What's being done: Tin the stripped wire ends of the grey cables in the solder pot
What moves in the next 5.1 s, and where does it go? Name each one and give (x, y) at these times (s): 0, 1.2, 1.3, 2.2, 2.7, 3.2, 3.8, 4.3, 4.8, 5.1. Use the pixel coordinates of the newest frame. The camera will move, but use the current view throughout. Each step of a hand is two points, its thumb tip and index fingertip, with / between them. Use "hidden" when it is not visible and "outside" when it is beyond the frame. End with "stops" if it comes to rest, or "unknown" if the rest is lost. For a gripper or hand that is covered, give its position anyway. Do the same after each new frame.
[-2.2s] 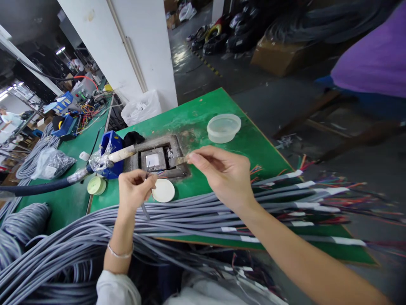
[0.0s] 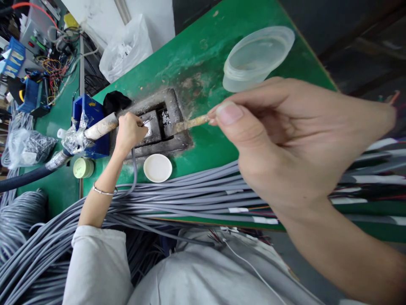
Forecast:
grey multi-core cable: (135, 169) (129, 226) (130, 226) (146, 208) (136, 202) (137, 208) (136, 220) (136, 216) (145, 203) (143, 208)
left hand: (142, 130)/(142, 133) (158, 169)/(152, 183) (160, 168)/(152, 183) (154, 168)/(153, 171) (149, 170)/(146, 180) (148, 169)/(146, 178) (138, 172)/(139, 188) (142, 173)/(142, 187) (160, 173)/(153, 190) (149, 172)/(148, 191)
right hand: (217, 107)/(211, 124) (173, 142)/(162, 148) (168, 148)/(162, 155) (163, 159)/(163, 169) (162, 154)/(165, 161) (159, 165)/(155, 171) (156, 169)/(152, 171) (159, 169)/(158, 177) (161, 162)/(159, 171) (158, 164)/(156, 175)

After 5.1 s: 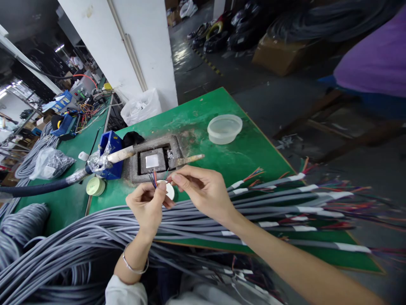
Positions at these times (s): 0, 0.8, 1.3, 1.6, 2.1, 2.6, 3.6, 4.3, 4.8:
grey multi-core cable: (159, 206) (158, 210) (156, 213) (157, 209) (155, 211) (155, 215) (149, 222) (143, 224) (147, 216)
left hand: (165, 180)/(162, 196) (165, 182)/(164, 191) (162, 185)/(158, 196) (166, 185)/(164, 186) (164, 183)/(163, 193) (163, 184)/(159, 196) (167, 188)/(155, 203) (158, 188)/(147, 201) (160, 189)/(155, 195)
right hand: (171, 176)/(169, 185) (172, 176)/(169, 182) (176, 175)/(174, 181) (169, 180)/(169, 185) (171, 183)/(166, 187) (174, 187)/(171, 190) (168, 179)/(166, 190) (178, 165)/(185, 178) (184, 161)/(191, 175)

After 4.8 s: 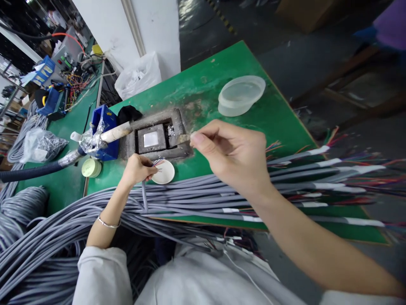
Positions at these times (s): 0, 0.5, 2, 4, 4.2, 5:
grey multi-core cable: (145, 197) (142, 186) (144, 193) (136, 173) (136, 176) (135, 201)
left hand: (158, 169)/(153, 175) (150, 155)/(147, 162) (163, 152)/(155, 166) (151, 140)/(149, 139) unknown
right hand: (191, 134)/(198, 151) (195, 133)/(202, 149) (196, 132)/(199, 148) (191, 134)/(190, 147) (191, 134)/(191, 145) (184, 141)/(181, 150)

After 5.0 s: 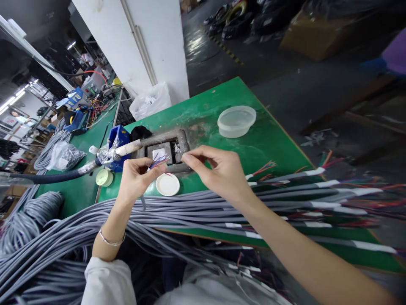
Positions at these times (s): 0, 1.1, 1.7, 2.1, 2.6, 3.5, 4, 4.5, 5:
grey multi-core cable: hidden (214, 265) (207, 214) (173, 210) (178, 204) (186, 201) (190, 204) (190, 204) (184, 205)
left hand: (168, 165)/(161, 176) (230, 269)/(239, 273) (226, 204)/(225, 208) (182, 181)/(185, 183) (186, 176)/(188, 178) (199, 182)/(192, 181) (203, 186)/(195, 185) (205, 187)/(197, 186) (198, 184)/(192, 183)
right hand: (184, 156)/(183, 163) (301, 241)/(283, 229) (282, 178)/(253, 182) (181, 178)/(180, 171) (189, 164)/(189, 174) (201, 157)/(195, 155) (202, 158)/(198, 159) (205, 156)/(195, 159) (206, 155)/(188, 154)

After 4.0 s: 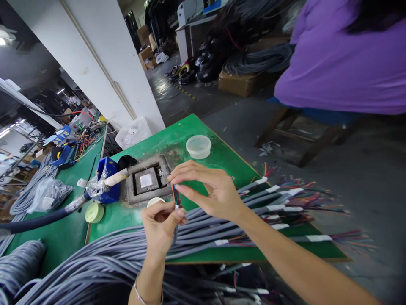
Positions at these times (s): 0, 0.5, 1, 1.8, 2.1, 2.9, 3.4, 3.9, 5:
grey multi-core cable: (176, 229) (176, 229) (172, 231) (172, 226) (172, 226) (178, 218) (172, 221) (170, 224) (163, 244)
left hand: (185, 209)/(179, 209) (186, 210)/(181, 210) (180, 208)/(177, 208) (178, 205)/(171, 192) (176, 204)/(170, 192) (187, 208)/(178, 192) (175, 199)/(173, 194) (171, 200)/(169, 194) (162, 200)/(163, 204)
right hand: (177, 185)/(173, 187) (178, 183)/(171, 187) (180, 182)/(166, 183) (184, 184)/(170, 187) (186, 177)/(174, 181) (184, 183)/(173, 187) (182, 194)/(173, 198) (171, 190)/(166, 182) (167, 193)/(168, 201)

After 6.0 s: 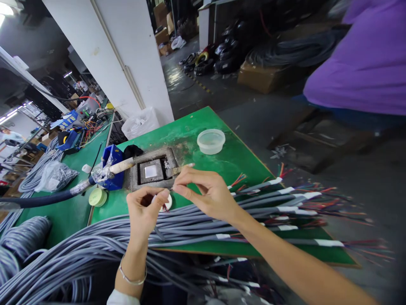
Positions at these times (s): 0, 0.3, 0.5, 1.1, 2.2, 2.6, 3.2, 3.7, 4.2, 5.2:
grey multi-core cable: (156, 222) (143, 225) (143, 221) (146, 214) (144, 214) (145, 221) (151, 211) (150, 209) (154, 204) (169, 215)
left hand: (171, 191)/(169, 197) (156, 190)/(157, 194) (153, 193)/(155, 195) (152, 181)/(153, 182) (155, 181)/(157, 183) (156, 190)/(158, 193) (152, 172)/(154, 173) (153, 171)/(154, 172) (159, 166)/(159, 169) (172, 183)/(160, 186)
right hand: (173, 187)/(175, 196) (177, 180)/(176, 187) (176, 181)/(175, 187) (179, 176)/(179, 183) (188, 171)/(187, 178) (187, 171)/(187, 178) (190, 169)/(188, 177) (190, 168)/(188, 176) (181, 172)/(181, 177) (174, 181)/(172, 186)

